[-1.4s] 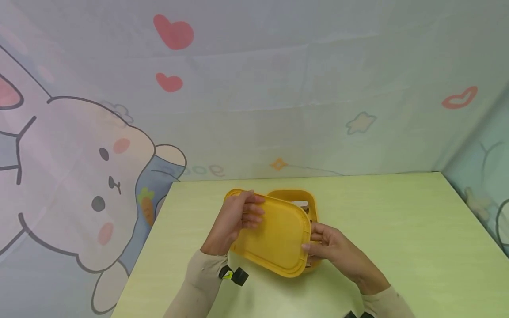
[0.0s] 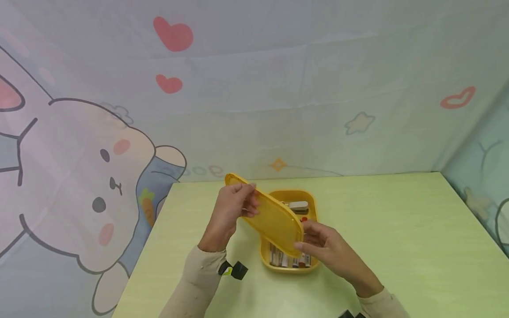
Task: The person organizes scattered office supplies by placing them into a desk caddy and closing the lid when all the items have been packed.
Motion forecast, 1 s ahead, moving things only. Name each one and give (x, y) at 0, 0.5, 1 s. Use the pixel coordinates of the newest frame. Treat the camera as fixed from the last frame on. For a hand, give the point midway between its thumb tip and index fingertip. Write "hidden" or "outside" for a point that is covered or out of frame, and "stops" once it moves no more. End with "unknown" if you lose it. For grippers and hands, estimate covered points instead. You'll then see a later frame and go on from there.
yellow plastic lid: (267, 216) (274, 212) (279, 218)
right hand: (290, 233) (288, 221) (295, 217)

